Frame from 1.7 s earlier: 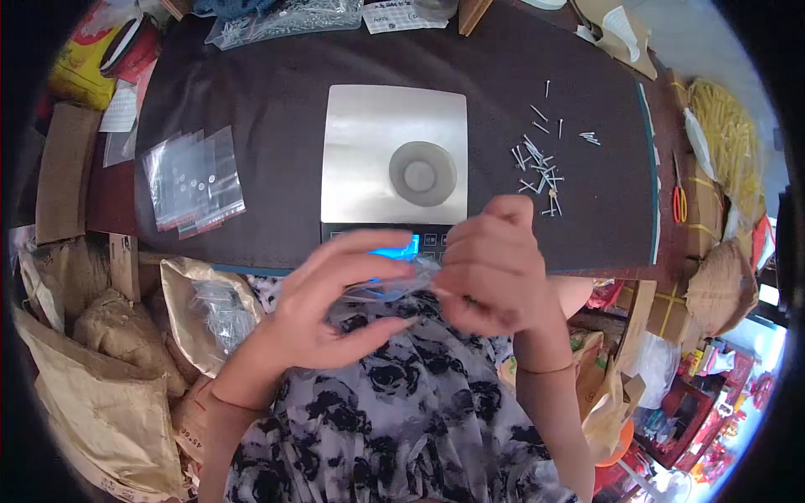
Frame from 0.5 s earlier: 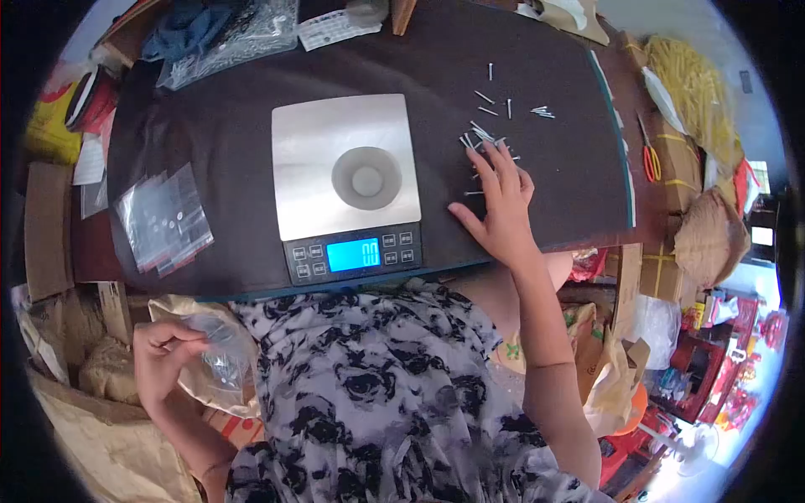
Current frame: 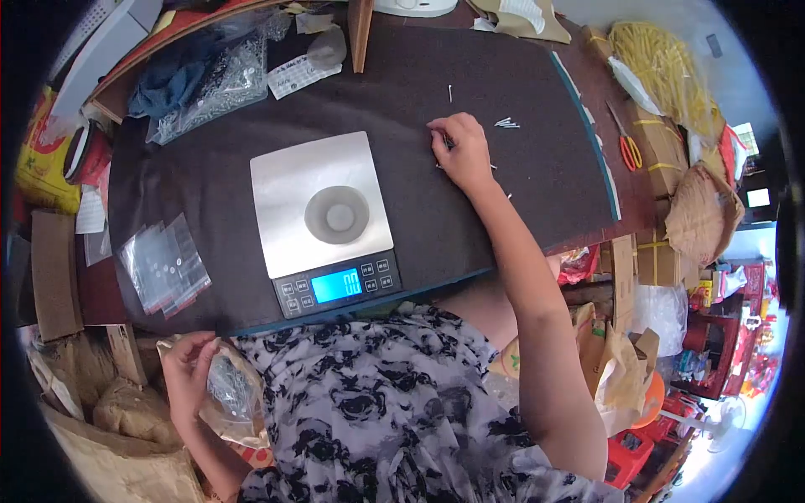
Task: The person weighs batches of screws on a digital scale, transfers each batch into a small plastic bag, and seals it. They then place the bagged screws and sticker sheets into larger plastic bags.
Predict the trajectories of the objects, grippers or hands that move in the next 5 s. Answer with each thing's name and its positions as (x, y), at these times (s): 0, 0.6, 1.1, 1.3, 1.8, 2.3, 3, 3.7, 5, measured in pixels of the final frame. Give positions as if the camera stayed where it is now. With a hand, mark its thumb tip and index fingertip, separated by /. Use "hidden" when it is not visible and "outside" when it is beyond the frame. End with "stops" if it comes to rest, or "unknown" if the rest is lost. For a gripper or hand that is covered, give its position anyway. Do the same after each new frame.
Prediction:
handful of silver screws: (453, 145) (461, 153) (457, 148) (457, 164) (479, 162) (491, 161) (441, 149) (328, 219) (328, 219)
small clear zip bag: (185, 255) (185, 255) (185, 255) (185, 255) (185, 255) (185, 255) (185, 255) (185, 255) (203, 242)
left hand: (211, 342)/(211, 337) (202, 298)/(200, 285) (212, 283)/(213, 265) (212, 284)/(215, 265) (212, 285)/(215, 265) (212, 285)/(215, 264) (212, 287)/(215, 265) (212, 285)/(215, 264) (213, 291)/(209, 268)
right hand: (435, 137)/(434, 124) (479, 97)/(487, 99) (448, 155)/(459, 115) (444, 169)/(447, 153) (463, 167)/(488, 141) (478, 148)/(484, 147) (438, 110)/(427, 111) (383, 160)/(369, 161) (496, 217)/(503, 208)

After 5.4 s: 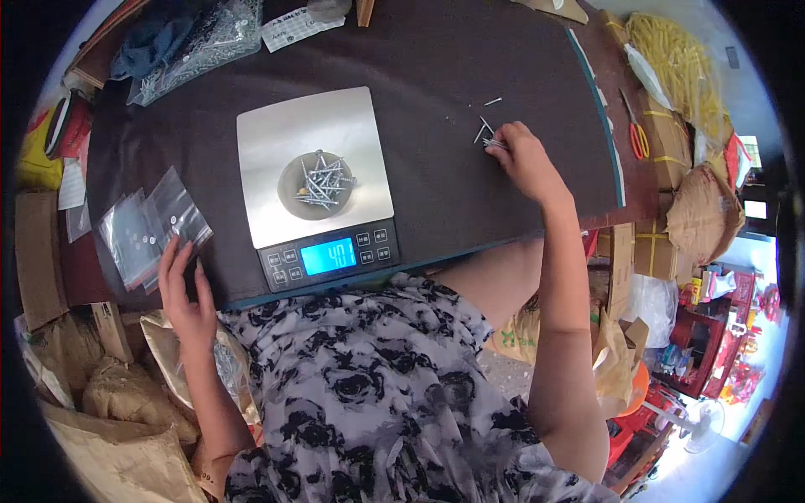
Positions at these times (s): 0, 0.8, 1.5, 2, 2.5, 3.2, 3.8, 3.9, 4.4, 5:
small bunch of silver screws: (493, 142) (348, 148) hidden hidden hidden hidden hidden hidden hidden hidden
small clear zip bag: (176, 211) (175, 213) (177, 212) (181, 213) (199, 229) (339, 351) (223, 289) (202, 285) (191, 251) (185, 249)
left hand: (193, 269)/(186, 244) (215, 265)/(211, 239) (186, 272)/(178, 246) (192, 265)/(190, 246) (204, 268)/(204, 259) (347, 392)/(334, 385) (220, 320)/(213, 321) (193, 290)/(188, 293) (195, 259)/(188, 266) (197, 259)/(187, 264)
right hand: (493, 144)/(501, 139) (356, 162)/(356, 144) (469, 126)/(482, 125) (492, 98)/(497, 94) (340, 149)/(333, 128) (387, 369)/(403, 354) (248, 95)/(245, 91) (211, 87)/(209, 79) (152, 75)/(148, 70) (151, 67)/(151, 62)

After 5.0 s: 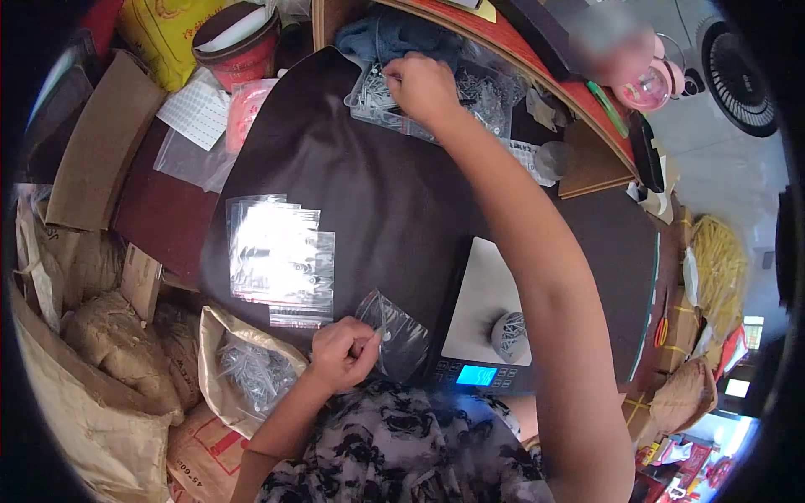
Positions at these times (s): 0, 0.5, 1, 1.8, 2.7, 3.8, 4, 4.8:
handful of silver screws: (512, 334) (512, 334) (512, 334) (512, 334) (512, 334) (417, 348) (418, 352) (423, 365)
pinch of silver screws: (384, 73) (407, 80) (427, 86) (528, 329) hidden hidden hidden hidden
small translucent cup: (509, 337) (509, 337) (509, 337) (509, 337) (509, 337) (495, 309) (492, 307) (493, 296)
small clear zip bag: (394, 334) (395, 336) (401, 339) (399, 344) (449, 449) (430, 358) (432, 354) (439, 376)
left hand: (377, 335)/(370, 338) (376, 332)/(370, 336) (376, 327)/(371, 333) (361, 348)/(359, 347) (449, 470)/(472, 424) (454, 363)/(444, 333) (447, 371)/(445, 337) (451, 393)/(457, 325)
right hand: (388, 83)/(386, 74) (410, 77)/(412, 70) (436, 84)/(430, 76) (539, 333)/(535, 317) (496, 454)/(488, 445) (499, 346)/(527, 302) (492, 351)/(521, 303) (458, 393)/(462, 390)

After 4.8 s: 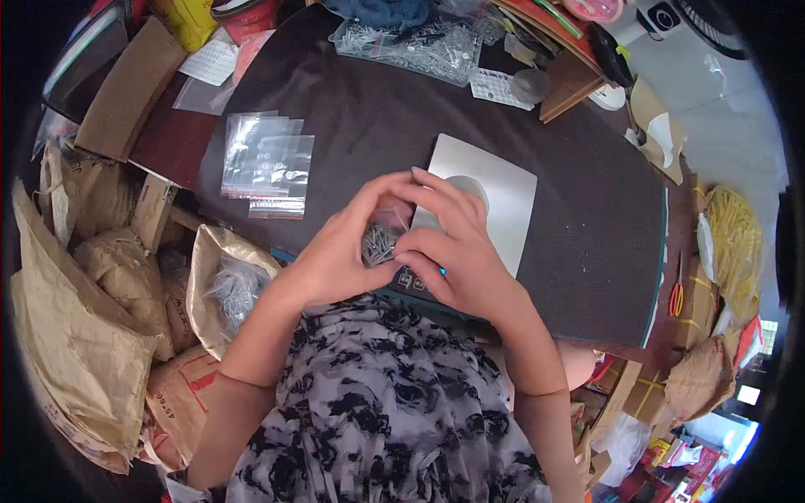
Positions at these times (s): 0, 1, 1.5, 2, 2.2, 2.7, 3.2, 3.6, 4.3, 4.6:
small clear zip bag: (384, 236) (304, 303) (253, 338) (224, 345) (216, 304) hidden hidden hidden hidden hidden
stack of small clear zip bags: (267, 162) (267, 162) (267, 162) (267, 162) (267, 162) (275, 157) (294, 153) (300, 140) (312, 200) (324, 206)
left hand: (401, 266)/(402, 181) (308, 321)/(306, 309) (241, 353)/(230, 349) (204, 346)/(193, 347) (205, 300)/(198, 292) (274, 176)/(217, 152) (281, 163)/(257, 136) (271, 160)/(269, 150) (274, 205)/(286, 190) (292, 218)/(306, 203)
right hand: (406, 262)/(408, 252) (325, 321)/(325, 315) (276, 357)/(292, 351) (246, 338)/(260, 331) (270, 315)/(272, 309) (290, 334)/(286, 326) (299, 336)/(296, 327) (304, 334)/(300, 326) (315, 269)/(325, 237) (321, 257)/(317, 244)

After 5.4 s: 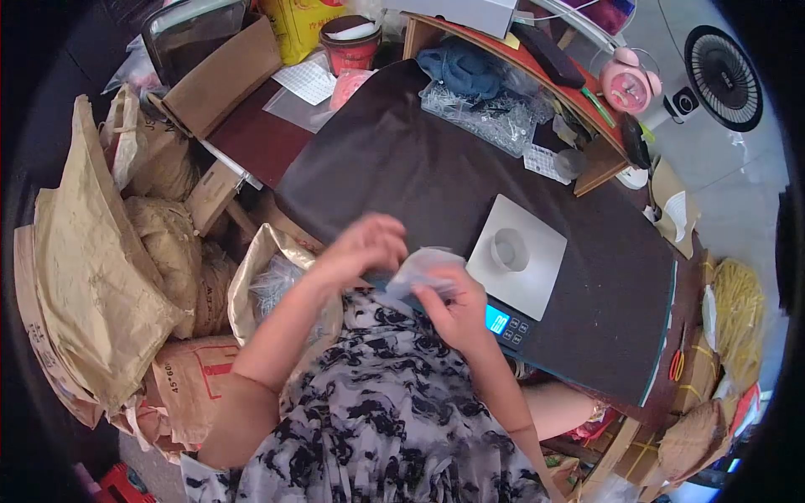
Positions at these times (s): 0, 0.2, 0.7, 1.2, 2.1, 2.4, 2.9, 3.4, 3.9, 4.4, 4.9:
stack of small clear zip bags: (424, 274) (433, 280) (443, 289) (454, 261) (463, 263) (477, 271) (503, 218) (492, 224) (457, 226) (415, 254) (428, 242)
larger zip bag with red print: (351, 87) (344, 91) (305, 75) (389, 219) (380, 311) (388, 280) (397, 265) (399, 270) (393, 250) (397, 257) (390, 244)
left hand: (393, 250)/(400, 234) (317, 122)/(307, 109) (310, 10)/(303, 5) (376, 192)/(369, 195) (399, 301)/(389, 286) (396, 298)/(391, 280) (393, 264)/(386, 246) (401, 264)/(406, 249) (386, 252)/(396, 234) (394, 261)/(399, 246) (383, 219)/(379, 206)
right hand: (416, 289)/(421, 274) (425, 296)/(431, 282) (434, 304)/(439, 289) (437, 269)/(476, 199) (434, 268)/(416, 255) (445, 272)/(428, 251) (497, 218)/(490, 201) (461, 226)/(462, 196) (458, 234)/(454, 211) (435, 253)/(439, 248) (405, 274)/(399, 230)

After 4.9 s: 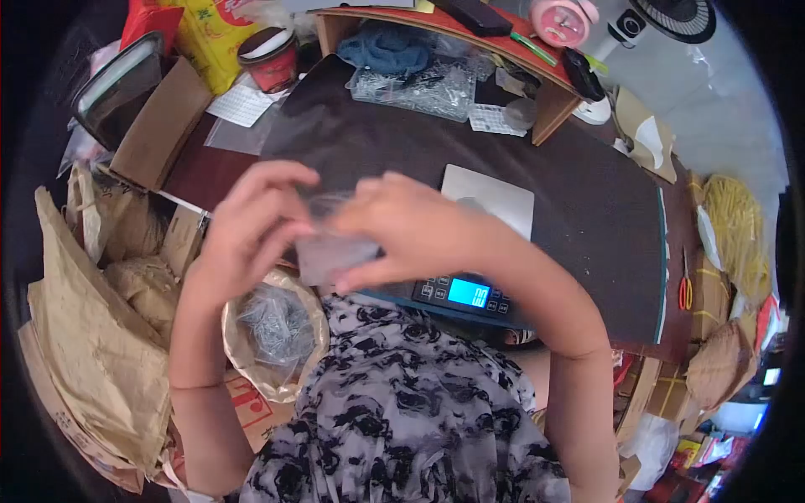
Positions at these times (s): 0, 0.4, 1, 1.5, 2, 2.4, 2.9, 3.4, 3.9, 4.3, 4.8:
stack of small clear zip bags: (332, 249) (300, 164) (294, 171) (298, 184) (298, 188) (296, 188) (293, 188) hidden hidden hidden hidden
larger zip bag with red print: (332, 249) (298, 167) (298, 178) (297, 183) (292, 192) (288, 195) (287, 191) (284, 180) (293, 220) (310, 238) (330, 253)
white sticker sheet: (496, 119) (488, 116) (490, 107) (350, 63) (295, 112) (283, 125) (282, 142) (290, 211) (323, 242) (329, 251) (348, 265)
left hand: (307, 231)/(298, 220) (261, 153)/(256, 157) (259, 147)/(258, 148) (282, 182)/(273, 176) (278, 203)/(272, 193) (274, 205)/(267, 196) (273, 212)/(264, 201) (281, 243)/(274, 227) (305, 283)/(300, 271) (332, 309)/(328, 304) (368, 329)/(374, 312)
right hand: (345, 279)/(332, 235) (475, 130)/(484, 128) (500, 99)/(507, 91) (400, 47)/(421, 8) (333, 90)/(345, 51) (315, 99)/(322, 57) (326, 130)/(321, 123) (329, 212)/(306, 205) (371, 245)/(351, 235) (377, 305)/(329, 272) (406, 325)/(380, 299)

